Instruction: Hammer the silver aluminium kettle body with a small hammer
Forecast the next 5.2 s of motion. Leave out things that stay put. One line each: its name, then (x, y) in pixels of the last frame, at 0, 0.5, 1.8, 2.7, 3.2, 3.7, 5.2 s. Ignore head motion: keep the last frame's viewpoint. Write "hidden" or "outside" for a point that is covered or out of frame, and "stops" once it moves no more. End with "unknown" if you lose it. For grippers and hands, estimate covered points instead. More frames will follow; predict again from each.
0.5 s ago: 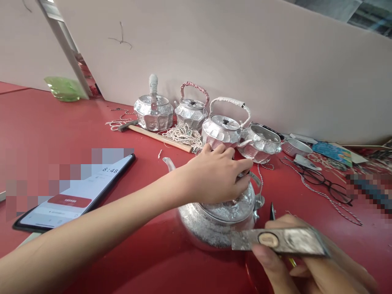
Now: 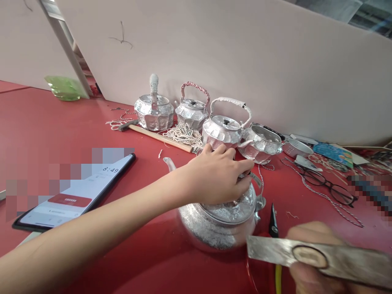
small steel-headed hammer: hidden hidden (322, 242) (339, 241) (343, 264) hidden (291, 261)

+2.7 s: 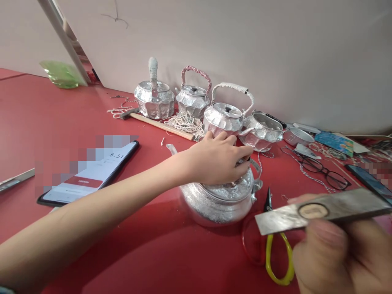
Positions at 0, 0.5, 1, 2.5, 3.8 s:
small steel-headed hammer: (320, 211) (319, 228) hidden (277, 226) (280, 228)

